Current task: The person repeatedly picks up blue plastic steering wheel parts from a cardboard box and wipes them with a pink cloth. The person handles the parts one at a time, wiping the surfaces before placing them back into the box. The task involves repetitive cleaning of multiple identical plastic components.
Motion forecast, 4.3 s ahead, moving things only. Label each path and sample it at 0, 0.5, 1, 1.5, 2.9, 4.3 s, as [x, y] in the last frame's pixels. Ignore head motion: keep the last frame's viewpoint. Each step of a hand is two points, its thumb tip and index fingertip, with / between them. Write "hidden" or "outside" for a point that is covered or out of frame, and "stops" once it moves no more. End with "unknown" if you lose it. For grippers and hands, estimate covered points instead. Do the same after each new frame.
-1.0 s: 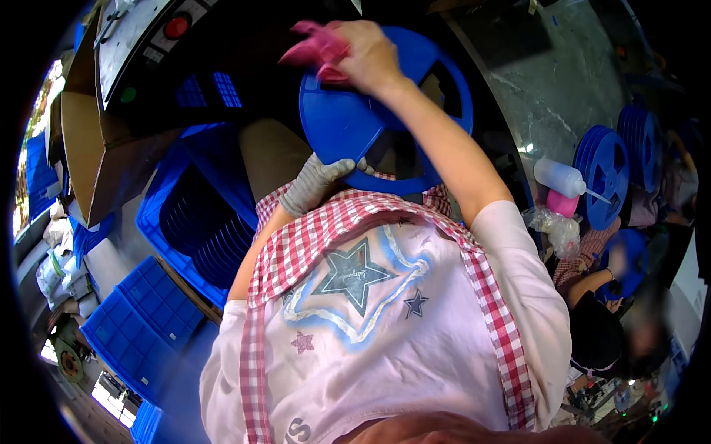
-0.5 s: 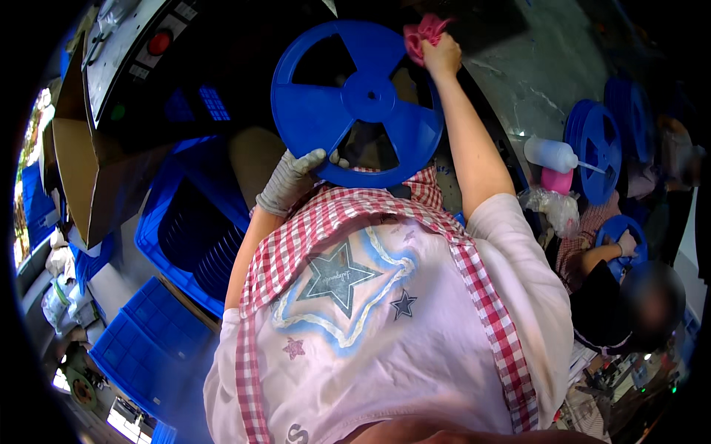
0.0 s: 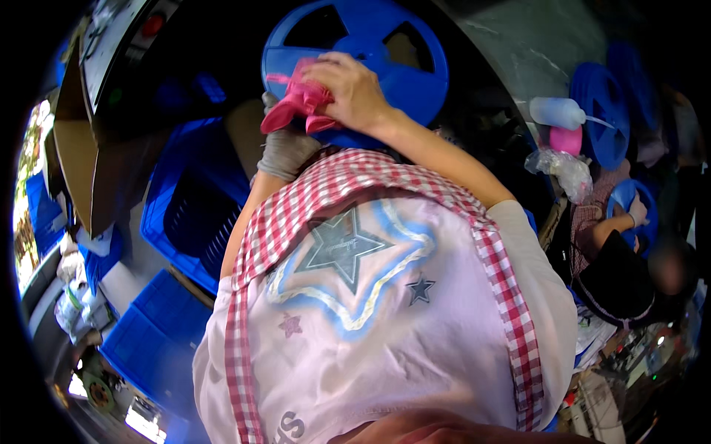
blue plastic wheel: [358, 61] [345, 68] [349, 66] [350, 67] [147, 95] [178, 204]
pink cloth: [298, 100] [330, 20] [380, 54] [349, 99] [511, 4] outside
left hand: [260, 96]/[317, 86] [311, 114]/[322, 119] [268, 91]/[302, 103] [270, 90]/[303, 95] [98, 239]/[129, 223] [269, 132]/[239, 117]
right hand: [317, 104]/[307, 77] [328, 19]/[329, 1] [384, 67]/[393, 44] [360, 116]/[366, 84] [516, 8]/[509, 4] unknown

